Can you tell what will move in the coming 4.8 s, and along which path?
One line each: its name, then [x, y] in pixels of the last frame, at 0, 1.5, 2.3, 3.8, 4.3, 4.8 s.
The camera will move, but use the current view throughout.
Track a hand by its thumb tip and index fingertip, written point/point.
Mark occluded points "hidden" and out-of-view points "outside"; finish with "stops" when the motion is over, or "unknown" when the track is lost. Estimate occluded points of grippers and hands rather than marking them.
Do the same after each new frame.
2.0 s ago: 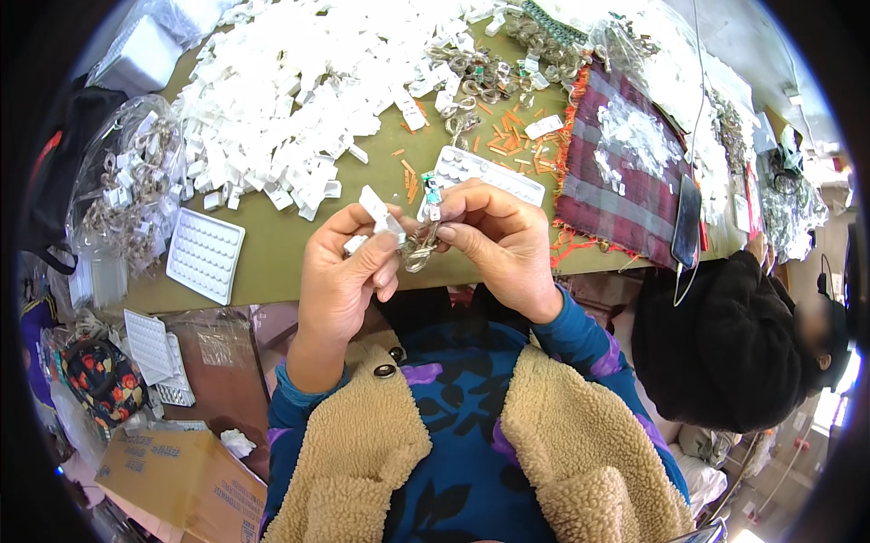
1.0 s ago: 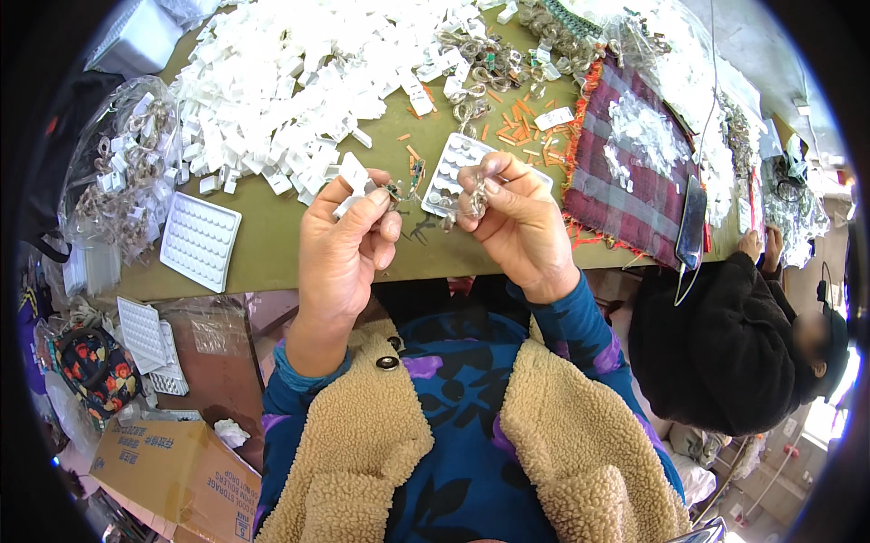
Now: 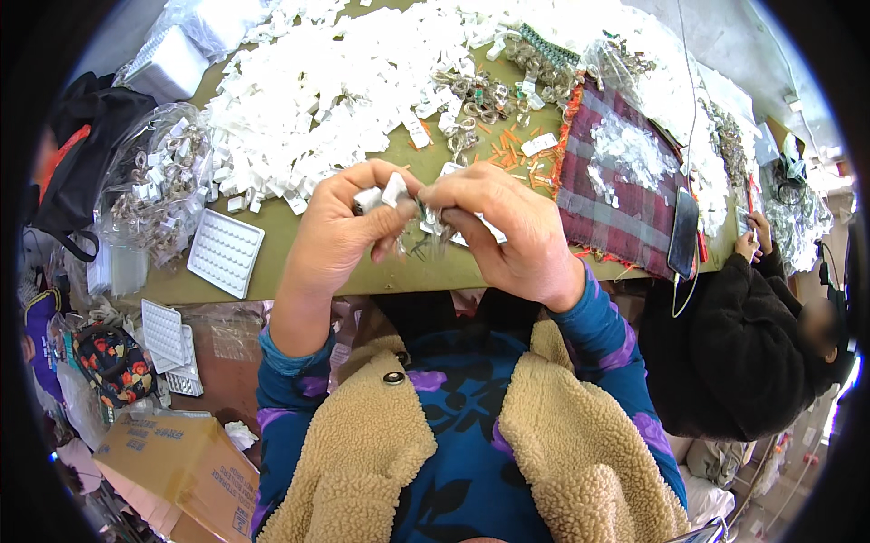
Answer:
white plastic battery case: [396, 191] [416, 250] [412, 245] [417, 283] [411, 272] [412, 258]
white plastic battery case: [367, 200] [388, 269] hidden [386, 303] [389, 293] [389, 283]
coiled LED string with green circuit board: [427, 224] [439, 263] [424, 268] [440, 288] [440, 287] hidden
left hand: [411, 206]/[416, 194] [424, 269]/[424, 242] [406, 261]/[414, 246] [436, 292]/[417, 276] [424, 283]/[418, 267] [402, 268]/[425, 252]
right hand: [454, 217]/[431, 200] [446, 266]/[446, 259] [425, 280]/[432, 264] [458, 293]/[460, 284] [457, 290]/[458, 284] [456, 279]/[457, 272]

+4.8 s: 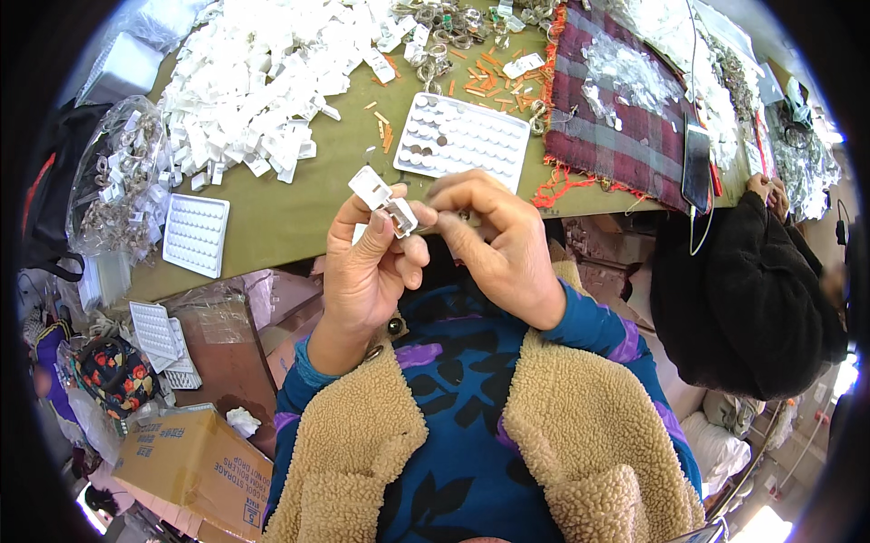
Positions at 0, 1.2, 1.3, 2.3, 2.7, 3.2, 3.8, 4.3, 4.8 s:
white plastic battery case: [383, 201] [388, 179] [387, 179] [414, 195] [411, 191] [399, 185] [397, 186] [406, 174] [379, 178]
white plastic battery case: [359, 233] [353, 214] [352, 213] [376, 230] [372, 228] [361, 221] [359, 208] [366, 215] [347, 226]
coiled LED string with green circuit board: hidden hidden hidden hidden [434, 224] [429, 214] [423, 201] hidden hidden
left hand: [371, 213]/[398, 192] [380, 199]/[389, 184] [379, 198]/[389, 183] [403, 216]/[410, 197] [394, 215]/[405, 197] [393, 201]/[400, 195] [391, 192]/[399, 191] [389, 194]/[401, 182] [367, 200]/[382, 187]
right hand: [439, 219]/[439, 211] [464, 152]/[459, 137] [469, 149]/[456, 128] [438, 212]/[429, 197] [446, 203]/[427, 170] [428, 204]/[413, 157] [484, 131]/[470, 109] [422, 194]/[420, 173] [391, 229]/[386, 201]

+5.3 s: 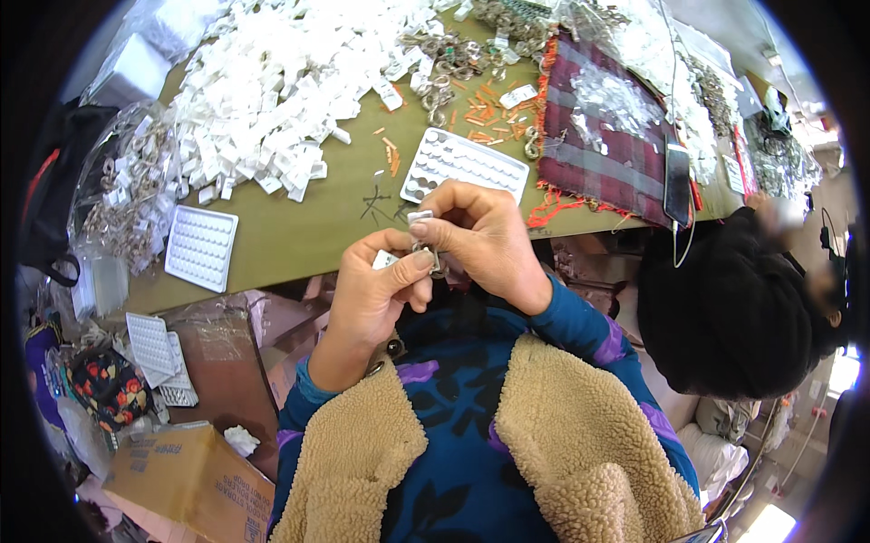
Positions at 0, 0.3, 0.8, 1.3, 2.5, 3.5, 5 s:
white plastic battery case: [423, 233] [419, 249] [459, 248] [479, 246] [449, 256] [387, 254] hidden
white plastic battery case: [385, 261] [400, 255] [426, 246] [452, 238] [406, 263] hidden [446, 250]
coiled LED string with green circuit board: hidden hidden [484, 261] [500, 257] hidden [408, 218] hidden
left hand: [419, 249]/[426, 243] [387, 238]/[413, 238] [439, 227]/[452, 234] [463, 223]/[475, 235] [435, 245]/[446, 242] [372, 223]/[395, 232] [498, 243]/[493, 229]
right hand: [415, 224]/[419, 219] [429, 275]/[426, 242] [589, 175]/[594, 168] [639, 154]/[639, 150] [478, 264]/[447, 224] [538, 103]/[531, 97] [523, 246]/[522, 225]

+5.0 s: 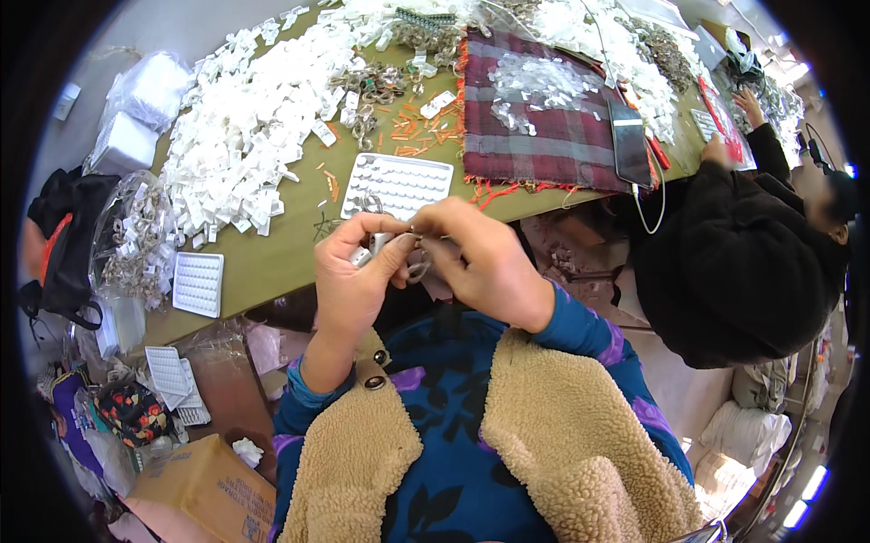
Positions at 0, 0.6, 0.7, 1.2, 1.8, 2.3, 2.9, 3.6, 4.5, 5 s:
white plastic battery case: [367, 252] [360, 264] [358, 267] [374, 270] [332, 196] hidden hidden [335, 269] [341, 270] [330, 280]
white plastic battery case: hidden hidden hidden hidden hidden hidden hidden [364, 236] [366, 239] [352, 253]
coiled LED string with green circuit board: [370, 206] [363, 206] [358, 204] [368, 210] hidden hidden [333, 214] [350, 214] [344, 229] [339, 226]
bunch of coiled LED strings: [417, 263] [437, 294] [446, 297] [453, 305] [467, 248] [494, 234] [423, 232] hidden hidden hidden
left hand: [413, 238]/[408, 227] [401, 256]/[397, 244] [400, 258]/[398, 244] [424, 277]/[408, 233] [373, 184]/[370, 196] [321, 145]/[316, 147] [380, 232]/[390, 218] [356, 255]/[359, 237] [364, 248]/[366, 241] [365, 258]/[358, 244]
right hand: [435, 236]/[427, 217] [416, 250]/[410, 253] [416, 250]/[408, 255] [420, 242]/[419, 255] [476, 204]/[465, 206] [490, 181]/[482, 180] [430, 161]/[413, 170] [389, 245]/[386, 243] [386, 262]/[387, 243] [398, 263]/[397, 253]

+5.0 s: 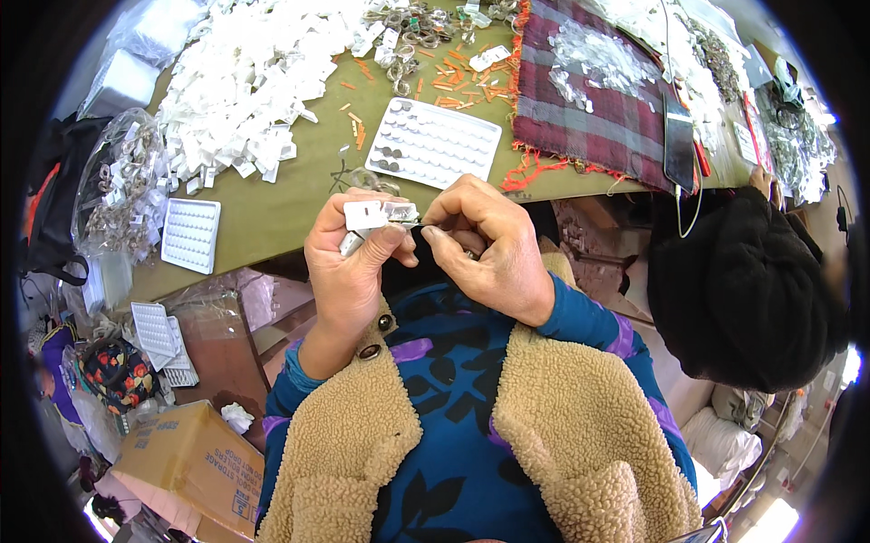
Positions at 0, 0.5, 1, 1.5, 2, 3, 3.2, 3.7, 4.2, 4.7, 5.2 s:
white plastic battery case: [351, 244] [350, 255] [367, 239] [373, 235] [339, 221] [337, 207] [342, 216] [345, 232] [335, 219] [331, 212] [344, 234]
white plastic battery case: [381, 214] [384, 228] [399, 205] [401, 206] [369, 190] [359, 176] [368, 184] [375, 198] [362, 196] [357, 186] [370, 202]
coiled LED string with green circuit board: [367, 181] [372, 187] [378, 189] [383, 190] [388, 191] [388, 202] [388, 193] [389, 208] [390, 223] [386, 212] [391, 236]
left hand: [396, 222]/[388, 205] [399, 237]/[394, 211] [395, 219]/[409, 206] [400, 222]/[409, 213] [363, 201]/[379, 183] [353, 189]/[367, 173] [358, 201]/[370, 183] [361, 216]/[375, 203] [360, 206]/[374, 193] [352, 197]/[365, 186] [359, 218]/[374, 207]
right hand: [432, 232]/[434, 220] [426, 229]/[426, 231] [427, 229]/[419, 220] [427, 237]/[422, 229] [427, 131]/[433, 127] [425, 126]/[420, 116] [409, 179]/[405, 169] [395, 206]/[372, 180] [432, 109]/[418, 94] [419, 135]/[416, 126] [383, 224]/[377, 208]

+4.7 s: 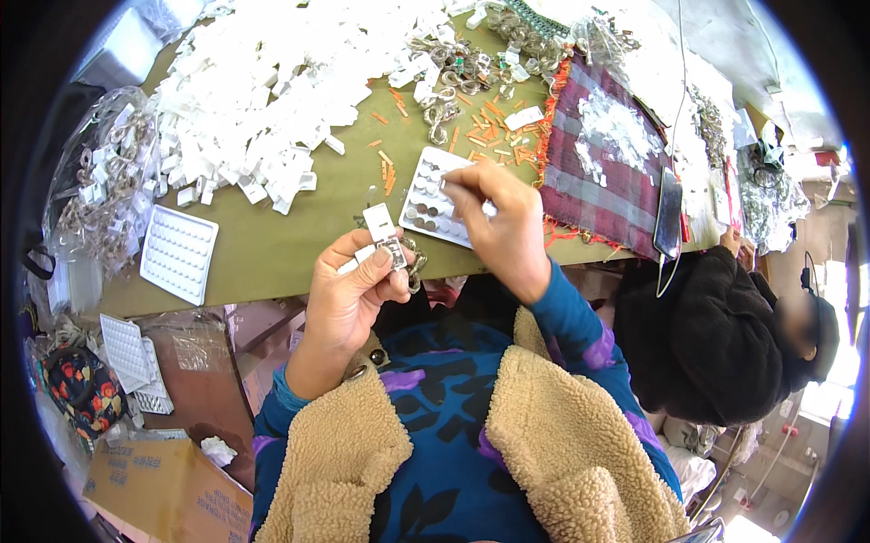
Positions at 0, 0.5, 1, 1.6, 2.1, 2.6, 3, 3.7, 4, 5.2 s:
white plastic battery case: [353, 261] [366, 286] [368, 297] hidden hidden hidden hidden hidden hidden hidden
white plastic battery case: [385, 236] [398, 256] [401, 272] [405, 283] [372, 271] [379, 262] [379, 263] [383, 260] [382, 262] [405, 264]
coiled LED string with green circuit board: [413, 269] [415, 294] hidden hidden [403, 283] [406, 272] [406, 268] [409, 266] [409, 273] [426, 277]
left hand: [379, 249]/[392, 236] [386, 273]/[399, 261] [408, 288]/[414, 277] [383, 270]/[407, 270] [351, 257]/[373, 247] [358, 250]/[377, 243] [356, 249]/[375, 247] [361, 246]/[380, 243] [360, 245]/[378, 244] [384, 255]/[405, 240]
right hand: [452, 191]/[451, 181] [413, 282]/[409, 266] [402, 272]/[400, 270] [418, 301]/[424, 293] [606, 190]/[606, 187] [589, 164]/[587, 157] [617, 181]/[618, 173] [592, 164]/[595, 161] [605, 175]/[603, 173] [555, 214]/[552, 210]

